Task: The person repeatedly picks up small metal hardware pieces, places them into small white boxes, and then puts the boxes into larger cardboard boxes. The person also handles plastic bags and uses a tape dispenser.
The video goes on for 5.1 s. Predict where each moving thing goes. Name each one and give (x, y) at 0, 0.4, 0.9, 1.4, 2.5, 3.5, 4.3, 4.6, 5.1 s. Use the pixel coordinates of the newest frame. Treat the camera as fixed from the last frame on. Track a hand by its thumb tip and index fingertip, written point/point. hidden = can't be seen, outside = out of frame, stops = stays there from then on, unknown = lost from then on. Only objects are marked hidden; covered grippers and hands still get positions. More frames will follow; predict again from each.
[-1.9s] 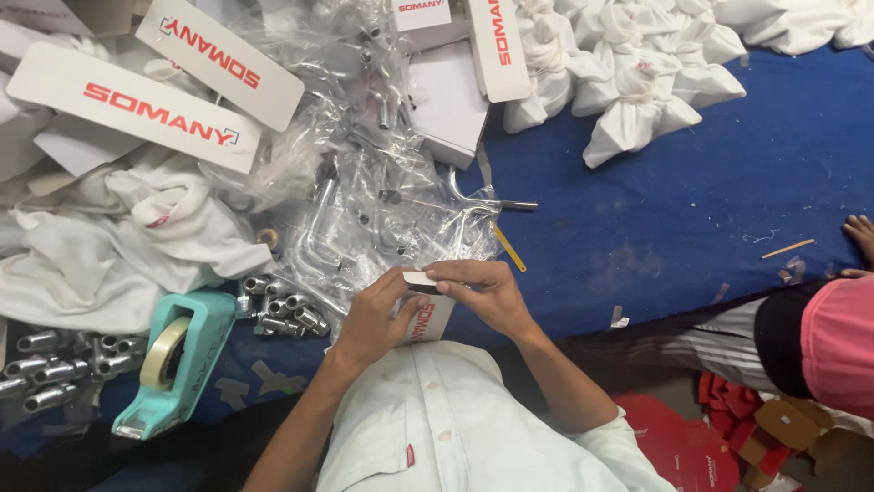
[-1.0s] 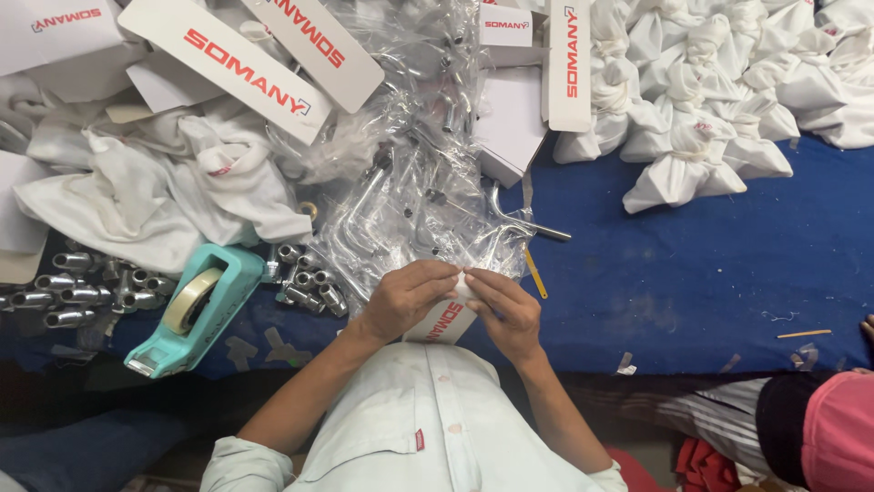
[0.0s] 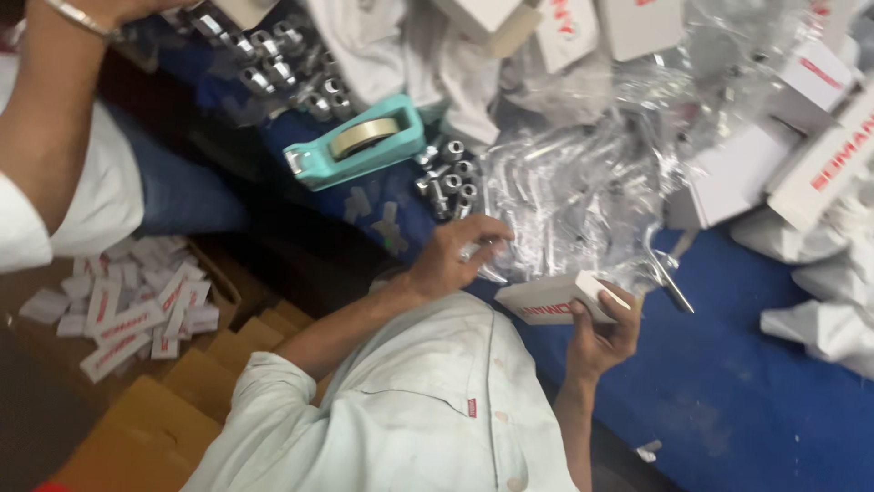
small white SOMANY box: (557, 299) (565, 296) (566, 295) (569, 293) (539, 283) (573, 269) (546, 299) (538, 296) (493, 311)
left hand: (505, 245)/(509, 229) (307, 120)/(296, 117) (316, 150)/(309, 160) (308, 162)/(305, 165) (435, 268)/(483, 218) (569, 276)/(571, 219) (563, 315)/(556, 243) (535, 306)/(530, 270) (455, 339)/(454, 304)
right hand: (572, 297)/(602, 296) (583, 293)/(613, 292) (590, 293)/(620, 293) (593, 288)/(622, 289) (538, 260)/(563, 246) (598, 273)/(607, 248) (585, 289)/(596, 272) (576, 290)/(574, 271) (534, 283)/(525, 258)

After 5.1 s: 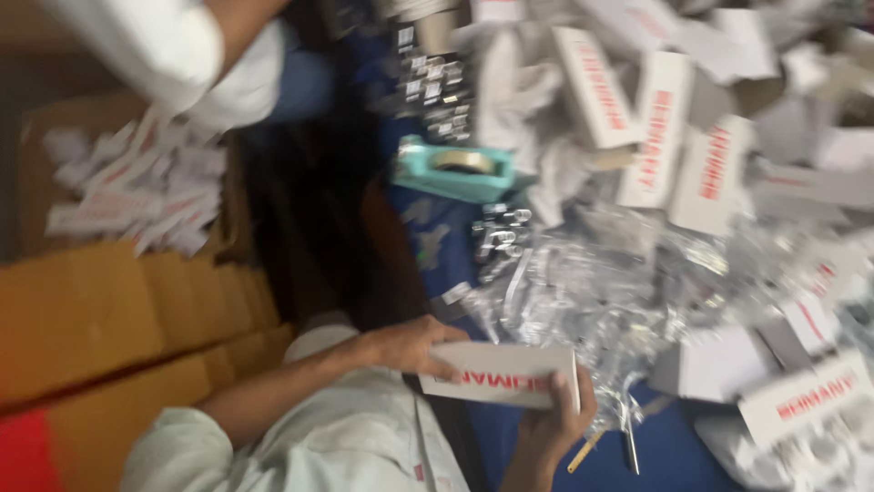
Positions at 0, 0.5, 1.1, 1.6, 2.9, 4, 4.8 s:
small white SOMANY box: (503, 376) (310, 285) (202, 247) hidden hidden hidden hidden
small white SOMANY box: (595, 86) hidden hidden hidden (616, 95) (545, 286) (560, 428)
left hand: (457, 379)/(467, 351) (316, 290)/(315, 293) (243, 220)/(259, 223) (417, 314)/(417, 322) (592, 105)/(605, 93) (540, 300)/(555, 301) (492, 377)/(523, 357)
right hand: (556, 374)/(554, 350) (430, 344)/(432, 330) (410, 361)/(416, 350) (409, 336)/(411, 330) (492, 359)/(483, 352) (517, 348)/(555, 335) (518, 435)/(545, 445)

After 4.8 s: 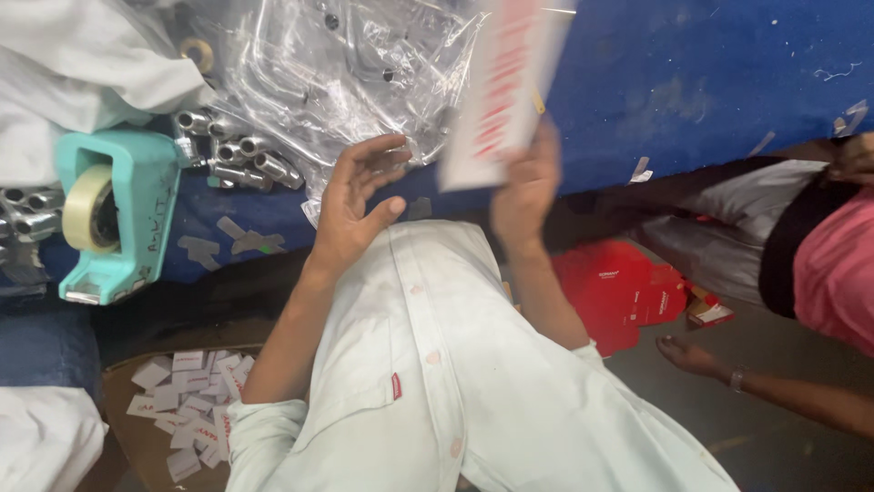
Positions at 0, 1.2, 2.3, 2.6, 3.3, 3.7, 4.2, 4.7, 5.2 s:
small white SOMANY box: (503, 93) (516, 16) (516, 16) (516, 16) (516, 16) (516, 16) (516, 16) (538, 4) (558, 120)
chrome pipe in clear plastic bag: hidden (367, 156) (435, 216) (426, 227) (396, 180) (445, 192) (554, 179) (660, 163) (737, 99)
left hand: (405, 198)/(388, 141) (350, 130)/(371, 121) (417, 252)/(433, 226) (433, 246)/(424, 214) (400, 194)/(390, 168) (436, 220)/(417, 205) (545, 199)/(538, 185) (537, 69)/outside (515, 179)/(562, 94)
right hand: (499, 153)/(524, 111) (514, 84)/(534, 39) (519, 162)/(470, 195) (456, 110)/(460, 170) (461, 81)/(467, 135) (483, 90)/(500, 140) (667, 163)/(635, 190) (832, 179)/(767, 204) outside

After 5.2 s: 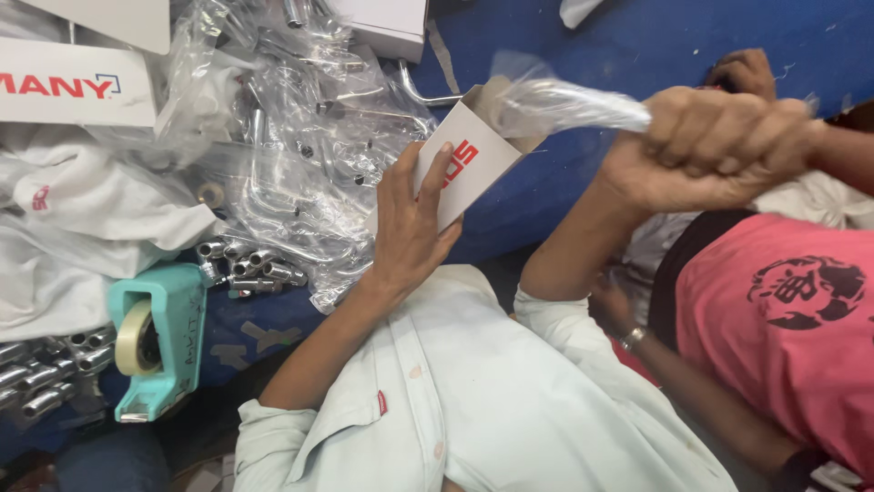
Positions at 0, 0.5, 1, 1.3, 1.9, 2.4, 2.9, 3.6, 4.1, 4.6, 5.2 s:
small white SOMANY box: (457, 161) (463, 178) (430, 233) (437, 246) (410, 236) (406, 241) (453, 157) (473, 174) (488, 176) (408, 169) (431, 188)
chrome pipe in clear plastic bag: (594, 109) (506, 151) (509, 232) (534, 261) hidden hidden hidden hidden hidden hidden hidden
small chrome fitting: hidden hidden hidden hidden hidden hidden hidden (255, 248) (240, 243) (373, 193) (487, 178)
left hand: (457, 215)/(446, 143) (462, 214)/(427, 160) (442, 256)/(453, 185) (443, 270)/(465, 235) (431, 255)/(436, 222) (415, 273)/(434, 213) (372, 254)/(371, 231) (273, 252)/(255, 236) (247, 249)/(219, 237) (365, 202)/(353, 178) (428, 184)/(414, 143)
right hand: (818, 144)/(752, 167) (662, 92)/(613, 131) (575, 189)/(573, 209) (609, 229)/(600, 243) (417, 230)/(423, 202) (413, 270)/(406, 264) (466, 116)/(469, 93) (477, 151)/(496, 120) (474, 166)/(532, 123) (398, 161)/(435, 107) (483, 173)/(477, 168)

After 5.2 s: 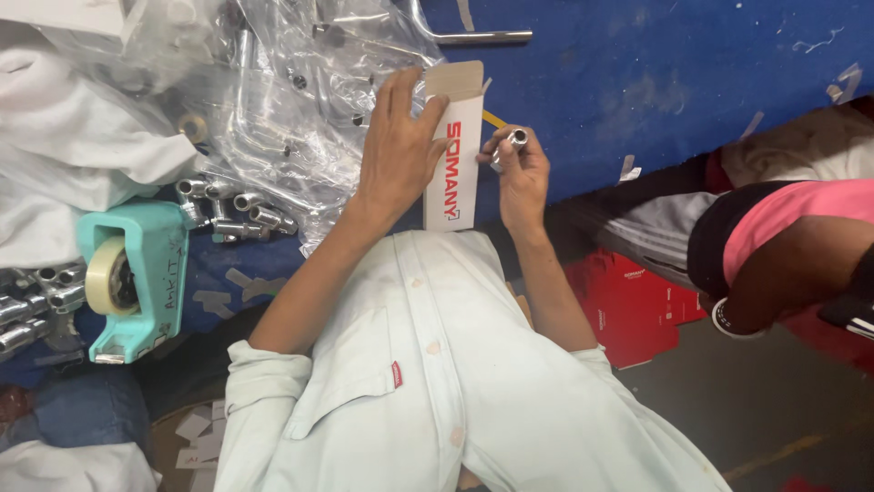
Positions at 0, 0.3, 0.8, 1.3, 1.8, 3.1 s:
small white SOMANY box: (452, 150) (474, 187) (469, 185) (474, 203) (487, 208) (489, 208)
small chrome fitting: (509, 148) (575, 175) (503, 191) (487, 205) (496, 203) hidden
left hand: (446, 145)/(439, 97) (451, 209)/(466, 185) (449, 214)/(449, 207) (453, 231)/(456, 215) (458, 233)/(459, 218) (453, 222)/(441, 209)
right hand: (506, 141)/(499, 135) (567, 193)/(566, 157) (495, 208)/(520, 185) (500, 204)/(490, 188) (514, 210)/(504, 195) (527, 198)/(521, 176)

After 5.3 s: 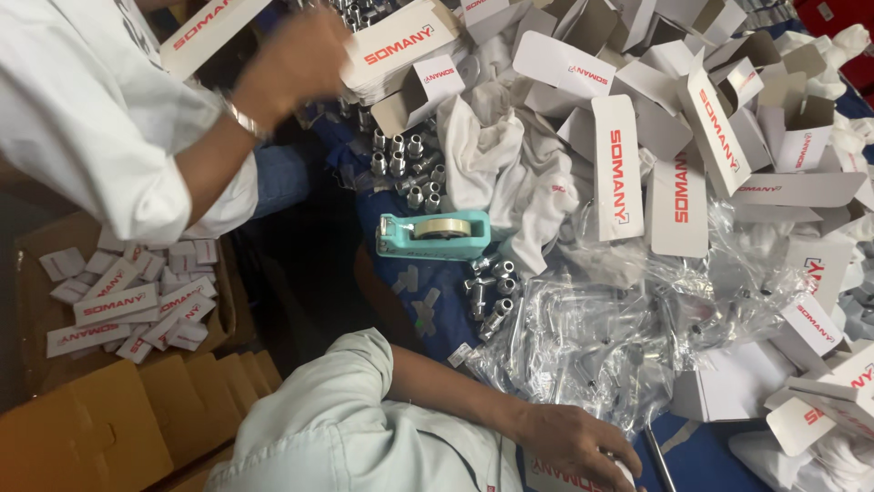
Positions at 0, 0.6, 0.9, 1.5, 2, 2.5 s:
small white SOMANY box: (576, 474) (593, 471) (589, 471) (593, 457) (571, 457) (583, 463)
left hand: (605, 485)/outside (598, 478)/(615, 472) (514, 289)/(516, 279) (461, 287)/(463, 284) (489, 363)/(490, 355) (498, 394)/(500, 386)
right hand: (605, 458)/(623, 454) (603, 477)/(617, 484) (616, 486)/outside (631, 472)/(634, 480) (611, 438)/(619, 437) (607, 413)/(619, 413)

